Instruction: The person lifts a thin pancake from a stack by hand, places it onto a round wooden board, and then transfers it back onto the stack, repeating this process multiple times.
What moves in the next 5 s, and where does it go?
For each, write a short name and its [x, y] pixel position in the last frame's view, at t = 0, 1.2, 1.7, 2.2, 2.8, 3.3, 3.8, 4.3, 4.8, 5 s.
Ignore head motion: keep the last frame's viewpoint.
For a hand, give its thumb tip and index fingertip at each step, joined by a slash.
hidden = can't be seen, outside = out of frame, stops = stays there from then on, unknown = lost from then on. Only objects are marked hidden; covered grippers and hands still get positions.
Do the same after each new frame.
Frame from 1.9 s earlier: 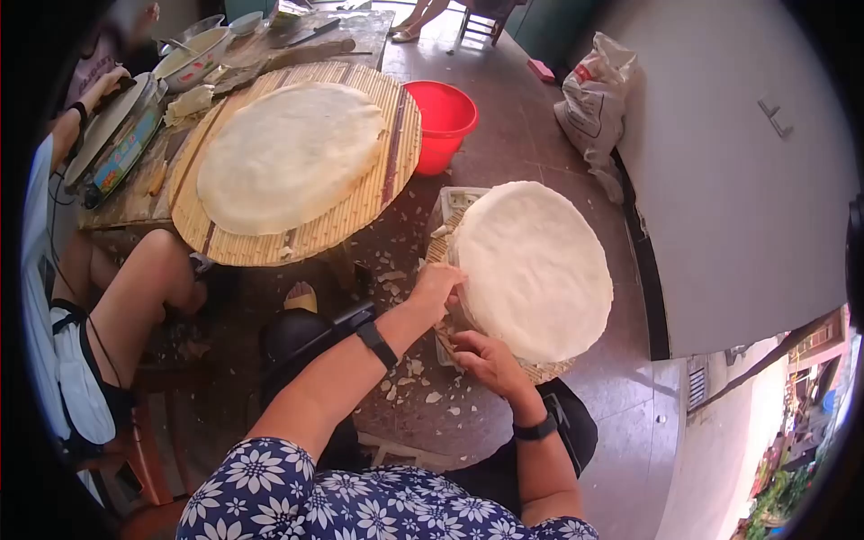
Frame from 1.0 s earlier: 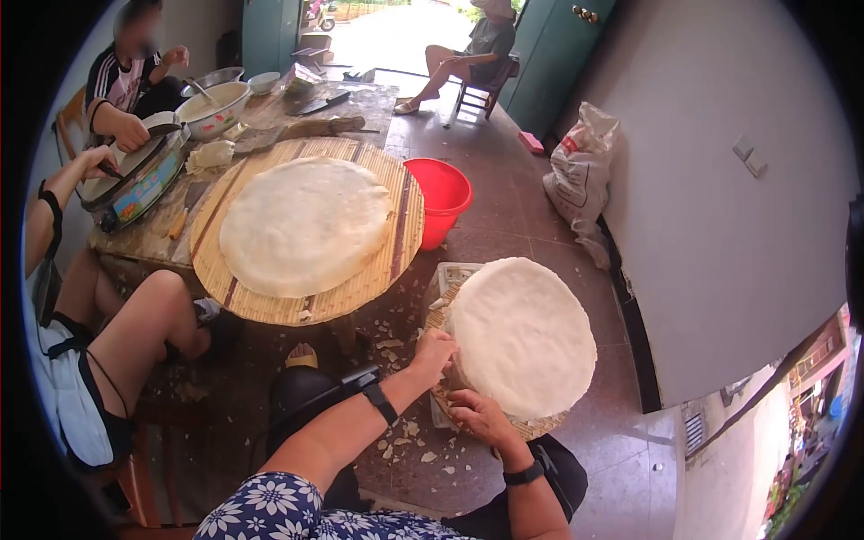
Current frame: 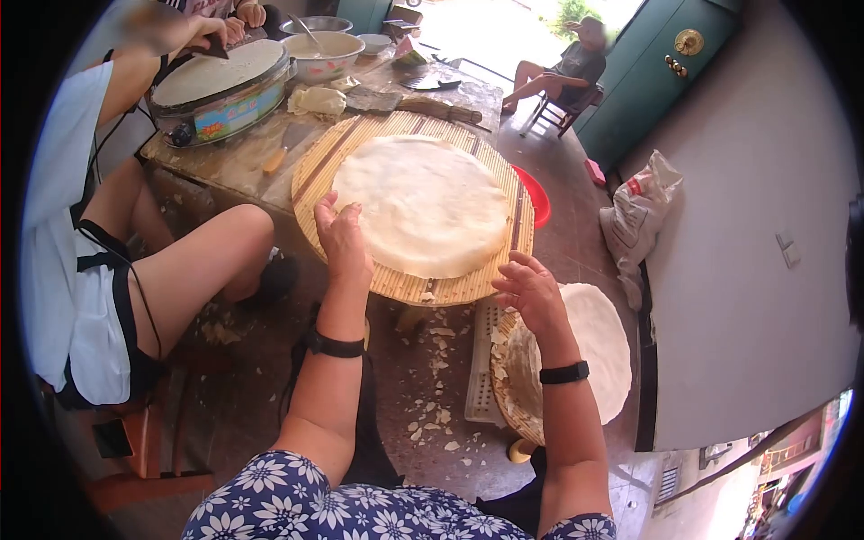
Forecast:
thin round cream pancake: [421, 204] [421, 204] [421, 204] [421, 204] [443, 202] [466, 219] [477, 230] [514, 255] [606, 312] [601, 342]
left hand: [356, 203]/[338, 188] [333, 204]/[321, 194] [340, 205]/[324, 192] [343, 204]/[327, 197] [419, 237]/[412, 220] [407, 221]/[408, 214] [433, 252]/[431, 226] [450, 244]/[448, 227] [559, 313]/[563, 285] [564, 342]/[569, 326]
right hand: [517, 265]/[511, 256] [481, 277]/[473, 269] [472, 275]/[466, 266] [510, 252]/[507, 246] [508, 261]/[495, 261] [537, 272]/[535, 263] [539, 284]/[539, 273] [600, 281]/[599, 265] [665, 363]/[669, 345] [638, 395]/[641, 385]

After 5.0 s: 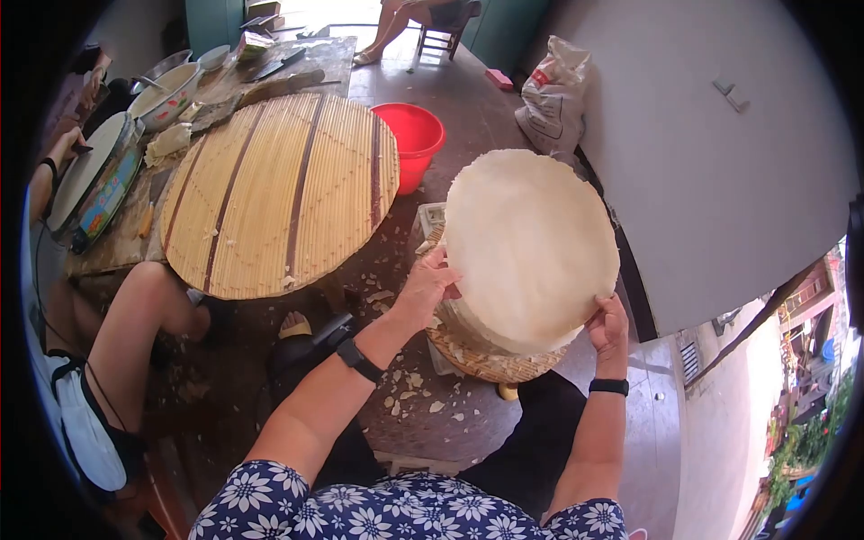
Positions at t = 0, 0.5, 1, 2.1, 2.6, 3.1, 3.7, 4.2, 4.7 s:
thin round cream pancake: [531, 250] [521, 269] stops
left hand: [462, 271]/[465, 249] [456, 288]/[455, 286] [461, 287]/[458, 287] [458, 294]/[446, 282] [457, 296]/[441, 273] [457, 297]/[439, 268] [444, 291]/[437, 265] [442, 289]/[433, 265] [446, 290]/[439, 268]
right hand: [598, 298]/[598, 284] [591, 305]/[591, 299] [590, 312]/[593, 304] [590, 307]/[590, 304] [594, 306]/[594, 300] [592, 308]/[590, 301] [579, 292]/[589, 277] stops

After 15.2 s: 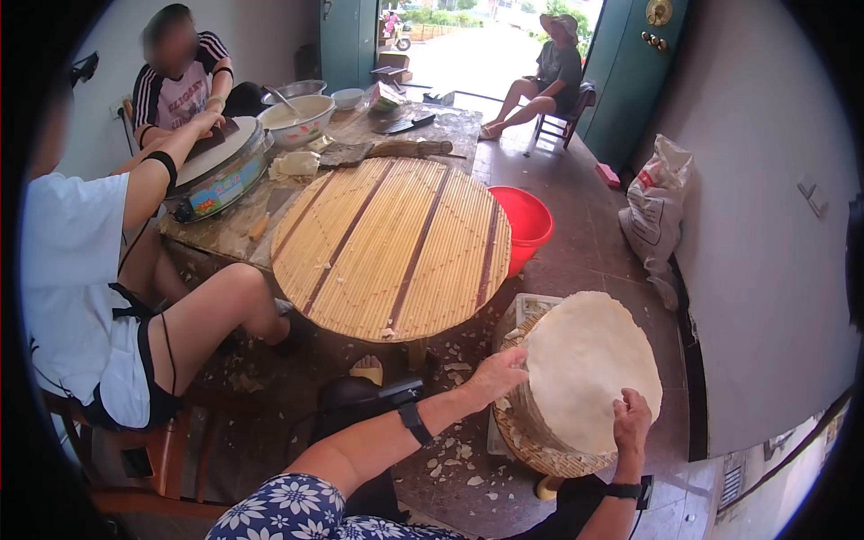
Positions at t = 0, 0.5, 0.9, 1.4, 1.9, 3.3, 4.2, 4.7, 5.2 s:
thin round cream pancake: [593, 371] [591, 372] [591, 373] [591, 373] [593, 373] [606, 377] [422, 251] [419, 249] [412, 250]
left hand: [527, 377]/[527, 354] [533, 378]/[532, 363] [532, 377]/[533, 366] [533, 375]/[532, 363] [535, 374]/[535, 365] [549, 385]/[551, 374] [333, 250]/[328, 234] [326, 253]/[314, 234] [453, 320]/[458, 302]
right hand: [618, 405]/[624, 393] [648, 411]/[657, 401] [661, 424]/[660, 418] [658, 422]/[656, 417] [661, 417]/[661, 413] [664, 408]/[667, 397] [483, 276]/[486, 260] [482, 280]/[489, 267] [561, 344]/[566, 330]

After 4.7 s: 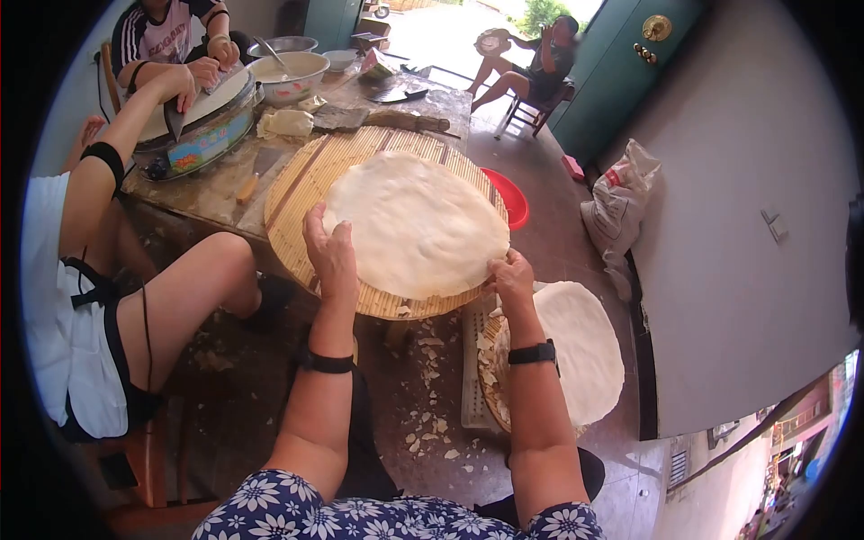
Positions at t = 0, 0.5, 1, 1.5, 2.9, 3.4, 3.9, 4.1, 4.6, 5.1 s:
thin round wrinkled white pancake: [579, 351] [579, 351] [579, 351] [579, 355] [615, 340] [573, 204] [413, 215] stops
left hand: [344, 225]/[327, 202] [471, 299]/[473, 282] [489, 297]/[491, 282] [523, 362]/[522, 352] [532, 325]/[516, 280] [451, 220]/[449, 198] [334, 231]/[350, 210] [327, 228]/[326, 195] [326, 228]/[318, 207] [334, 235]/[318, 212]
right hand: [491, 262]/[494, 249] [556, 325]/[558, 312] [553, 415]/[568, 394] [555, 417]/[568, 397] [704, 325]/[702, 313] [693, 215]/[687, 187] [500, 257]/[499, 232] [496, 262]/[497, 240] [498, 256]/[494, 233] [495, 261]/[492, 240]

